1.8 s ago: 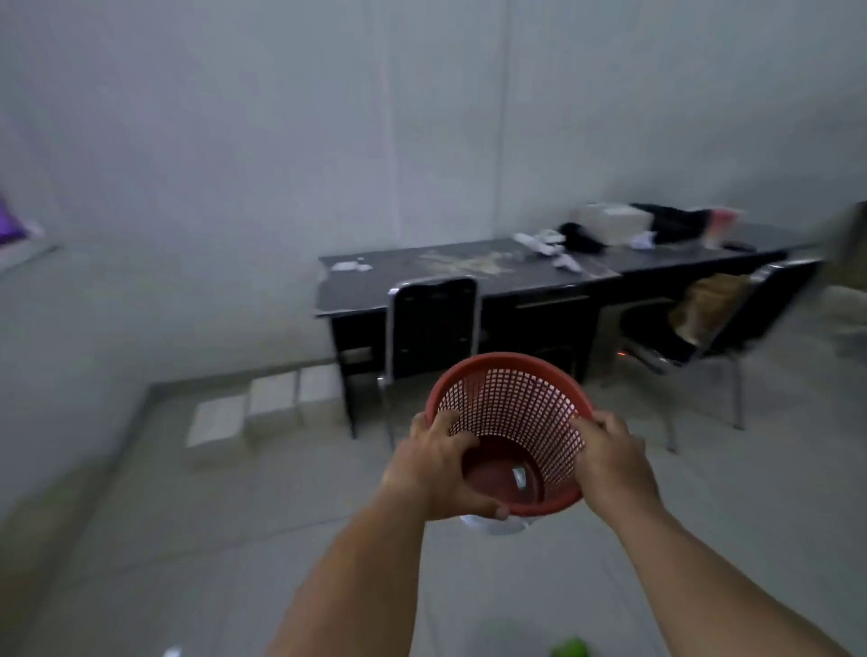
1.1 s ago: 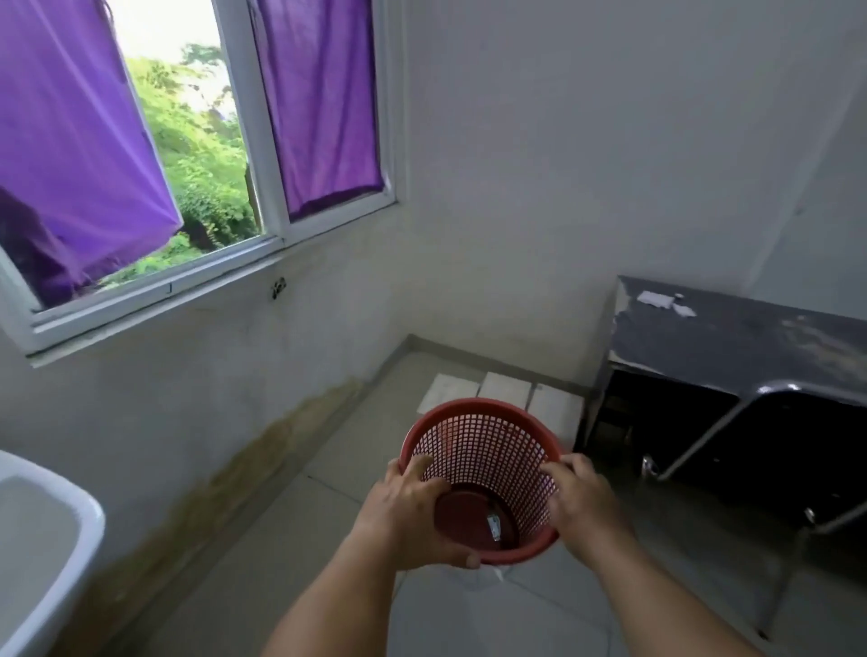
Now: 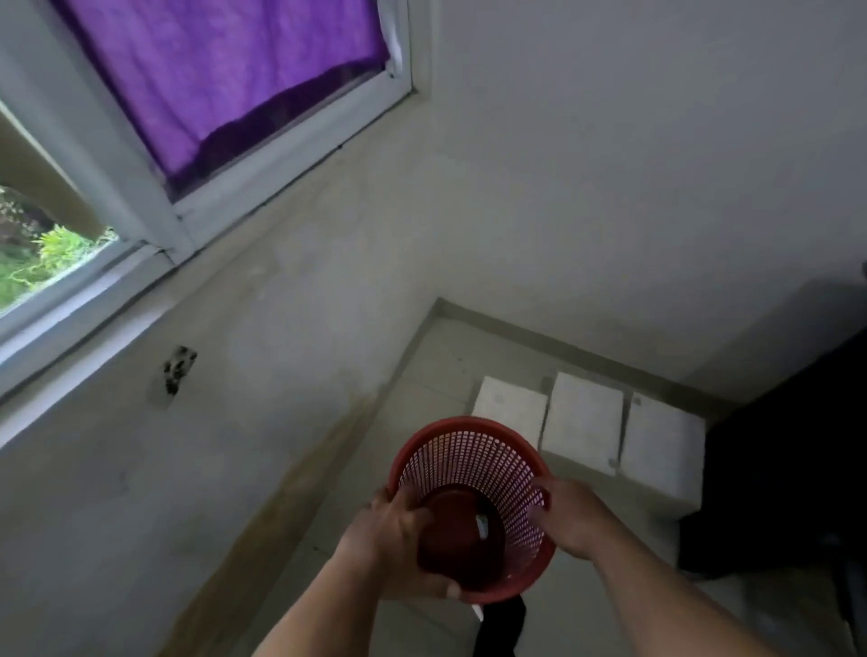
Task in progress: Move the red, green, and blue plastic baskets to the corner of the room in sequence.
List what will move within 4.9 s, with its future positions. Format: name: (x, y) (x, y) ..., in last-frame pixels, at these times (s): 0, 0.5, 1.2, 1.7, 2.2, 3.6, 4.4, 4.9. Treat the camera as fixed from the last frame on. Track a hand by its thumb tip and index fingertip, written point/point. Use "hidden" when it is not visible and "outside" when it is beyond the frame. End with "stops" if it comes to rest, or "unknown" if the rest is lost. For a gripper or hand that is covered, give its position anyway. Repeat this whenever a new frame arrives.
red plastic basket: (470, 509) (423, 366) (440, 377) (441, 373) (448, 383) stops
left hand: (459, 592)/(435, 514) (416, 368)/(402, 358) (431, 371)/(427, 372) (438, 365)/(426, 360) (465, 247)/(462, 247) unknown
right hand: (528, 509)/(528, 480) (464, 346)/(466, 352) (464, 368)/(465, 364) (462, 368)/(466, 358) (467, 252)/(475, 246) unknown

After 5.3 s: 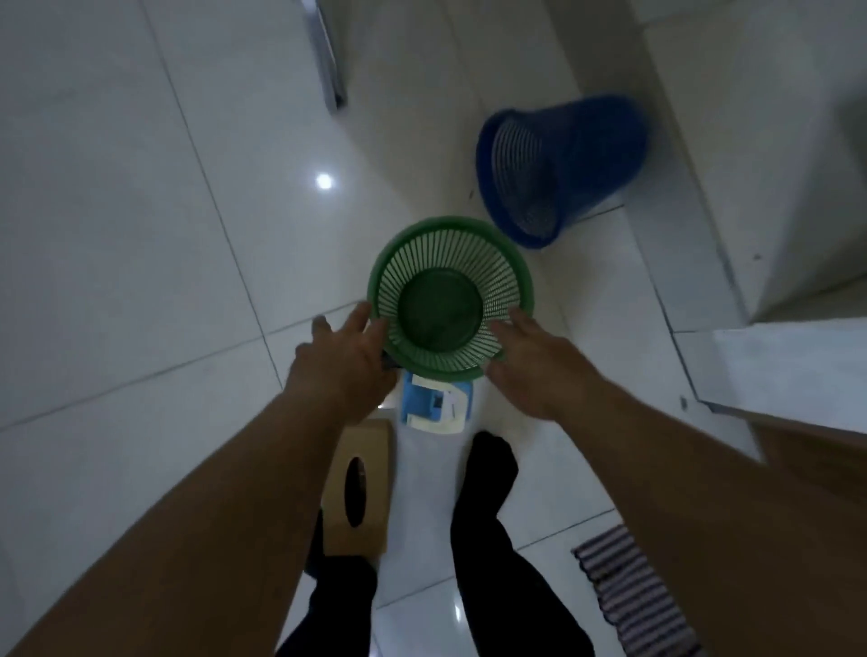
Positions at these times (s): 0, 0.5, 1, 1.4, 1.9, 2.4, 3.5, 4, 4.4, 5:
green plastic basket: (448, 298) (446, 297) (351, 258) hidden hidden hidden hidden outside outside outside
left hand: (402, 363)/(388, 305) (406, 348)/(409, 298) (262, 362)/(254, 263) unknown
right hand: (484, 357)/(491, 311) (488, 339)/(486, 309) (422, 334)/(427, 281) unknown

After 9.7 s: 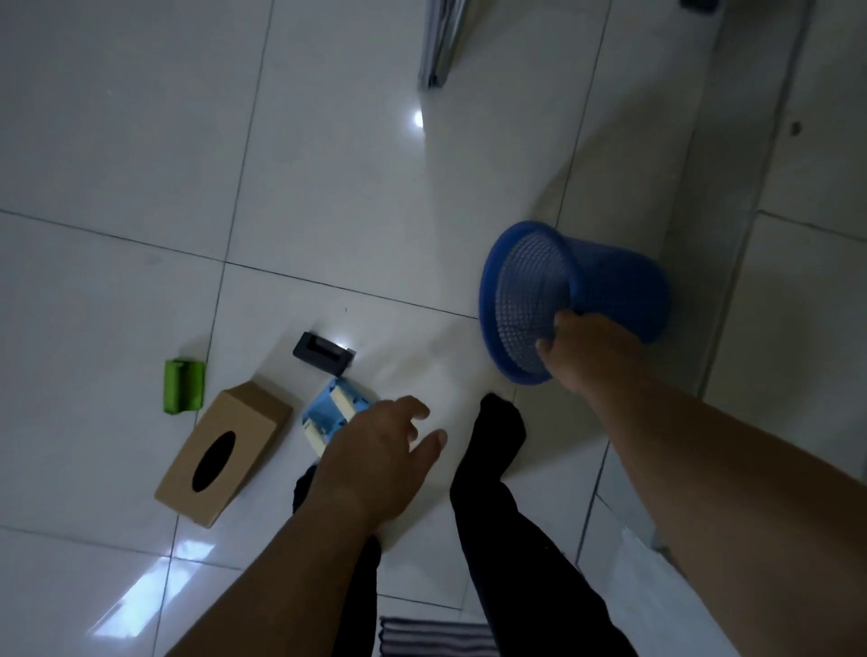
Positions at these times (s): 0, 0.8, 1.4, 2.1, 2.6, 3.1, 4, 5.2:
blue plastic basket: (569, 298) (238, 356) hidden hidden hidden outside outside hidden
left hand: (445, 428)/(430, 408) outside unknown
right hand: (548, 330)/(564, 329) (293, 252)/(231, 156) unknown

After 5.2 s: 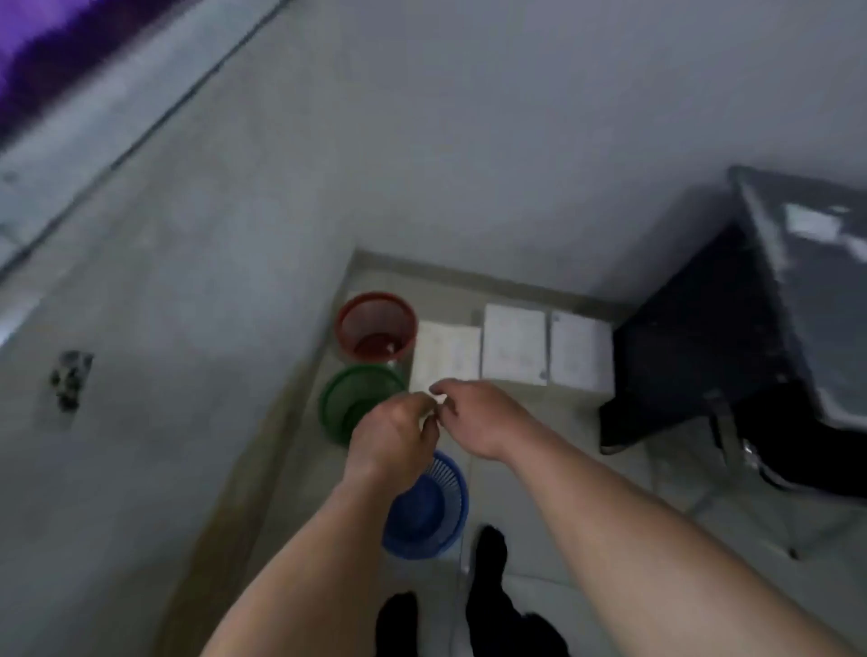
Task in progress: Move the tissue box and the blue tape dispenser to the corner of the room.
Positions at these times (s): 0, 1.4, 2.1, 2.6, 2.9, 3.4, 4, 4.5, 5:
brown tissue box: outside outside outside outside outside outside outside outside (754, 519)
left hand: (430, 418)/(433, 415) outside outside outside outside outside outside outside (748, 512)/(704, 490)
right hand: (438, 404)/(431, 389) outside outside outside outside outside unknown

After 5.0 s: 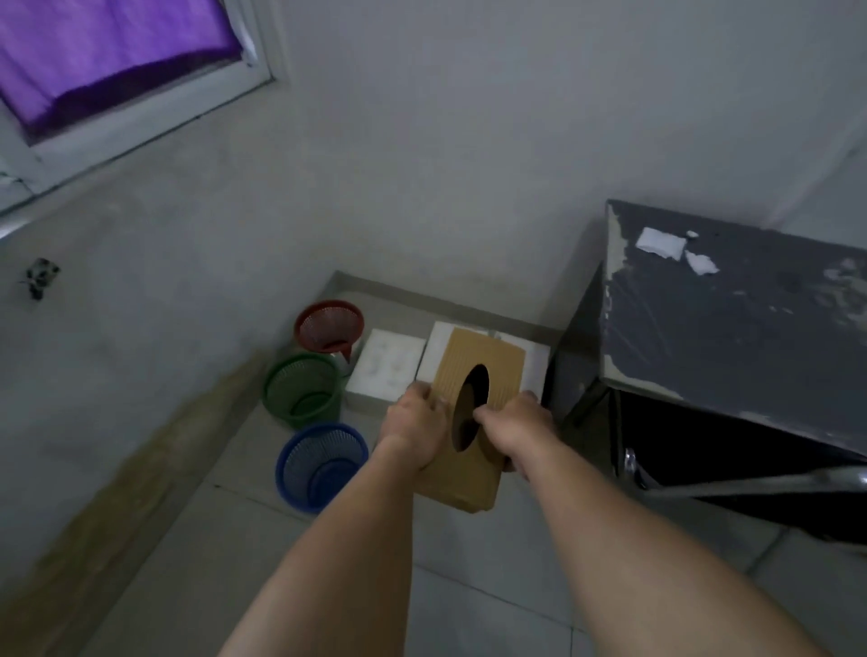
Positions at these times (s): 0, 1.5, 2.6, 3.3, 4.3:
brown tissue box: (470, 417) (479, 410) (482, 401) (482, 401) hidden
left hand: (442, 396)/(431, 389) (449, 408)/(443, 388) (465, 405)/(463, 403) (443, 244)/(442, 234) outside
right hand: (480, 404)/(518, 396) (474, 412)/(483, 432) (467, 412)/(468, 411) (451, 241)/(456, 247) outside

